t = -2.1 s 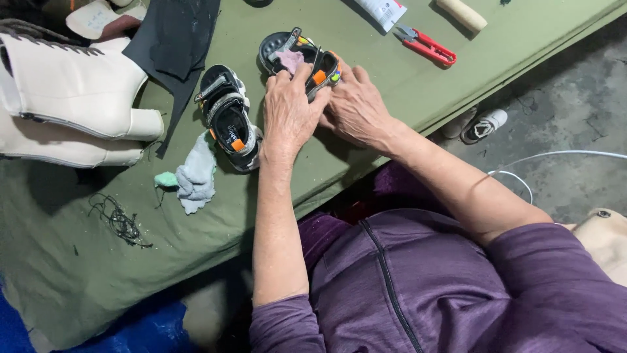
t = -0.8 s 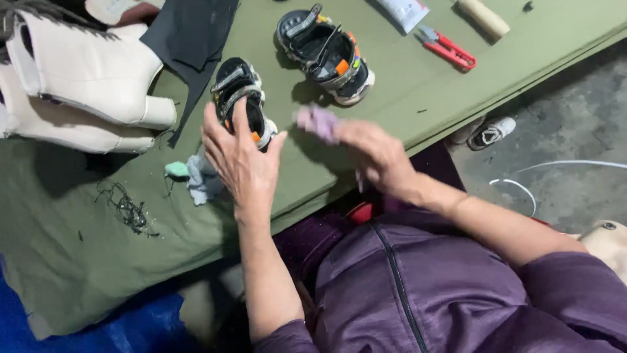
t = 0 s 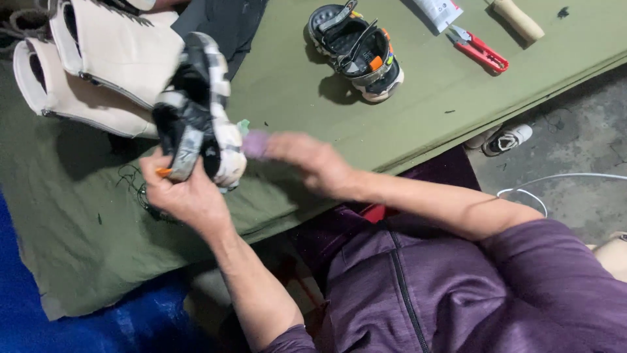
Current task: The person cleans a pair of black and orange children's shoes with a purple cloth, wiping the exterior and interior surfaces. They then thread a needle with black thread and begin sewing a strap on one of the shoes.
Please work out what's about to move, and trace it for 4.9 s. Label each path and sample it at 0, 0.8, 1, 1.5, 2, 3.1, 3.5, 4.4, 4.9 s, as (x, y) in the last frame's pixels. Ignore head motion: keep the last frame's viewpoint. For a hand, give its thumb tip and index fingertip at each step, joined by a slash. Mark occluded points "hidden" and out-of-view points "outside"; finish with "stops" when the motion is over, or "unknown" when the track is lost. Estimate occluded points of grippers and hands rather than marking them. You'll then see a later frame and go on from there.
black and orange child's sandal: (199, 110) (309, 66) (309, 66) (309, 66) (311, 64) (301, 81) (298, 107) (297, 87) (292, 78)
purple cloth: (256, 145) (290, 125) (259, 132) (191, 172) outside (276, 90) (286, 39) (307, 83) (300, 76)
pale blue-green cloth: (225, 164) (225, 164) (223, 158) (157, 165) (207, 153) stops
left hand: (205, 150)/(176, 162) (291, 128)/(278, 83) (231, 172)/(209, 164) (157, 171)/(140, 180) (314, 73)/(282, 67) (297, 128)/(283, 124) (294, 120)/(279, 112) (293, 117)/(273, 103) (298, 117)/(279, 103)
right hand: (293, 179)/(262, 155) (296, 179)/(284, 152) (276, 186)/(263, 155) (211, 179)/(206, 184) outside (289, 120)/(285, 115) (299, 59)/(301, 59) (301, 96)/(301, 67) (285, 96)/(301, 83)

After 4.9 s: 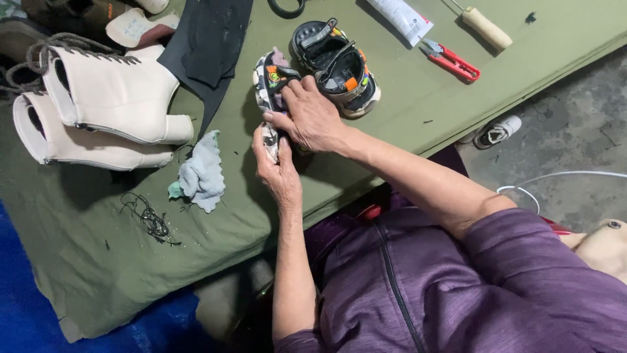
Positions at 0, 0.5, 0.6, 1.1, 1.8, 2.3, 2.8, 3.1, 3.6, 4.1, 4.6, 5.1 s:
black and orange child's sandal: (274, 98) (277, 107) (280, 110) (286, 111) (286, 108) (275, 106) (277, 106) (283, 126) (285, 127) (300, 97) (310, 111) (310, 111)
purple cloth: (281, 96) (272, 102) (275, 96) (292, 114) (303, 141) (305, 132) (308, 137) (303, 97) (274, 80) (303, 137) (366, 140) (363, 138)
black rubber sheets: (208, 47) (208, 47) (208, 47) (208, 47) (208, 47) (208, 47) (208, 47) (208, 47) (208, 47) (208, 47) (215, 18) outside
left hand: (282, 136)/(263, 124) (274, 136)/(255, 129) (265, 136)/(258, 129) (279, 143)/(253, 113) (279, 131)/(270, 124) (281, 141)/(266, 120) (280, 146)/(256, 118) (273, 156)/(254, 127) (272, 157)/(252, 132) (281, 146)/(282, 128) (245, 57)/(204, 37) (167, 28)/(177, 38)
right hand: (268, 118)/(283, 102) (281, 105)/(273, 93) (287, 92)/(275, 83) (285, 100)/(281, 98) (304, 173)/(300, 158) (306, 187)/(296, 146) (312, 155)/(310, 155) (307, 83)/(299, 74) (295, 83)/(293, 83) (310, 111)/(300, 101) (382, 125)/(375, 122) (379, 132)/(368, 122)

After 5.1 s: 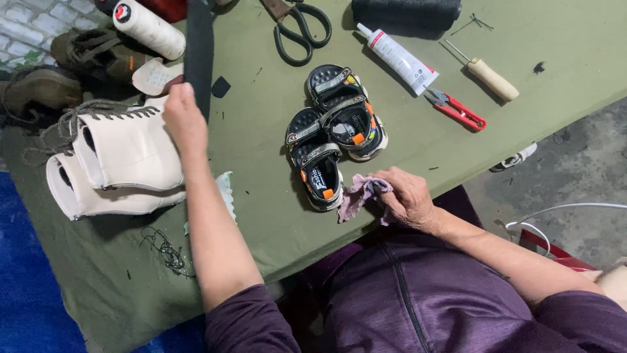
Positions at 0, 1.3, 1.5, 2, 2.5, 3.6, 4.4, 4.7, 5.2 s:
black and orange child's sandal: (346, 113) (346, 113) (346, 113) (346, 113) (346, 113) (351, 112) (357, 139) (349, 143) (329, 158)
black and orange child's sandal: (315, 159) (308, 162) (290, 167) (291, 168) (290, 162) (289, 168) (301, 181) (295, 217) (295, 217)
purple cloth: (363, 196) (379, 197) (411, 158) (395, 129) (393, 125) (420, 146) stops
black rubber sheets: (199, 54) (222, 88) stops
left hand: (181, 86)/(191, 92) (315, 180)/(300, 167) (292, 183)/(276, 174) (324, 179)/(295, 158) (323, 174)/(294, 154) (324, 176)/(294, 156) (323, 177)/(299, 161) (321, 193)/(302, 142) (324, 181)/(313, 158)
right hand: (379, 188)/(370, 177) (394, 178)/(390, 160) (432, 144)/(435, 121) (384, 160)/(389, 126) (396, 148)/(392, 131) (382, 130)/(373, 124) (370, 185)/(396, 118) (362, 196)/(392, 150) (381, 205)/(389, 164)

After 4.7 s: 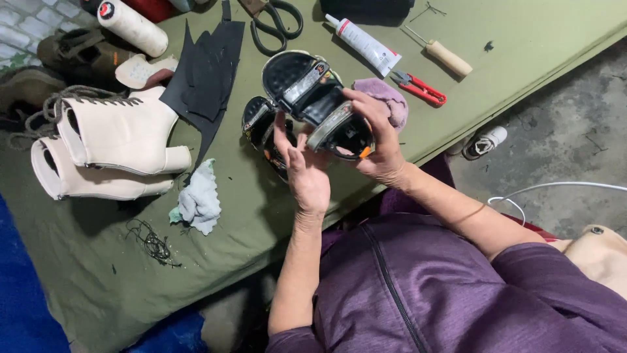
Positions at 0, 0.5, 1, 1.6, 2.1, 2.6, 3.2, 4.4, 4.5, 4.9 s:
black and orange child's sandal: (318, 106) (305, 130) (318, 137) (300, 125) (316, 140) (312, 140) (308, 157) (285, 167) (288, 167) (321, 185)
red thread snips: (420, 88) (420, 88) (420, 88) (420, 88) (410, 79) (466, 22) (473, 33) stops
left hand: (292, 144)/(275, 107) (300, 146)/(289, 127) (317, 133)/(300, 125) (290, 119)/(276, 111) (306, 130)/(294, 109) (302, 131)/(286, 116) (307, 147)/(275, 133) (283, 182)/(235, 182) (285, 183)/(235, 181) (264, 206)/(260, 189)
right hand: (331, 150)/(353, 100) (350, 160)/(354, 120) (354, 155)/(343, 133) (372, 129)/(367, 116) (412, 83)/(426, 76) (476, 22)/(483, 17) (330, 150)/(313, 134) (358, 173)/(331, 149) (359, 172)/(330, 147) (376, 171)/(362, 139)

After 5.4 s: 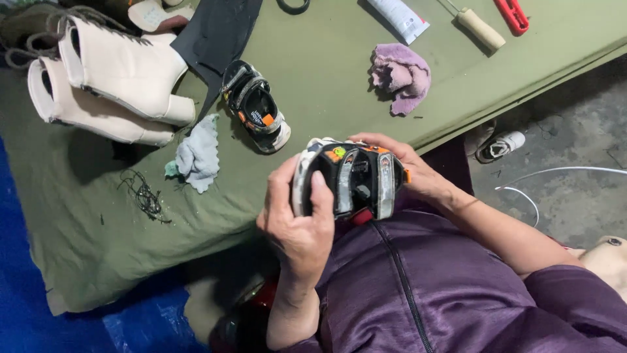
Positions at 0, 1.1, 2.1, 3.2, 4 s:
black and orange child's sandal: (351, 178) (374, 184) (337, 52) (343, 37) (338, 44)
wooden-handled awl: (478, 27) (478, 27) (467, 10) (327, 52) (325, 77)
left hand: (313, 168)/(300, 153) (325, 197)/(317, 186) (301, 77)/(297, 74) (304, 76)/(297, 66) (305, 69)/(297, 71)
right hand: (375, 158)/(350, 141) (415, 159)/(402, 133) (471, 19)/(476, 11) (309, 68)/(322, 33) (335, 94)/(328, 80)

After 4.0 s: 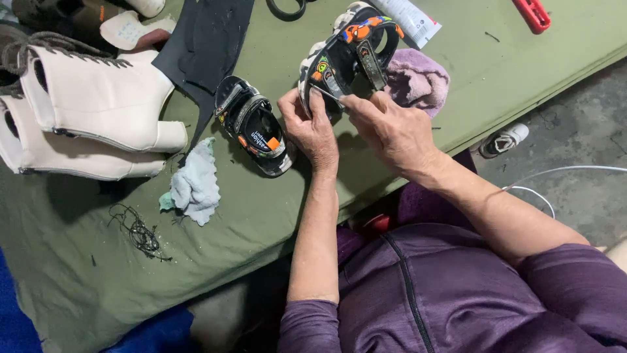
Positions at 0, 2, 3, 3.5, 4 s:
black and orange child's sandal: (350, 57) (338, 63) (354, 71) stops
wooden-handled awl: (345, 102) (482, 56) stops
large spool of black thread: hidden outside (387, 16) outside outside
left hand: (314, 89)/(305, 91) (304, 93)/(291, 78) (414, 120)/(407, 131) (429, 55)/(425, 81) outside/(415, 34)
right hand: (354, 117)/(344, 103) outside (450, 46)/(406, 51) outside outside

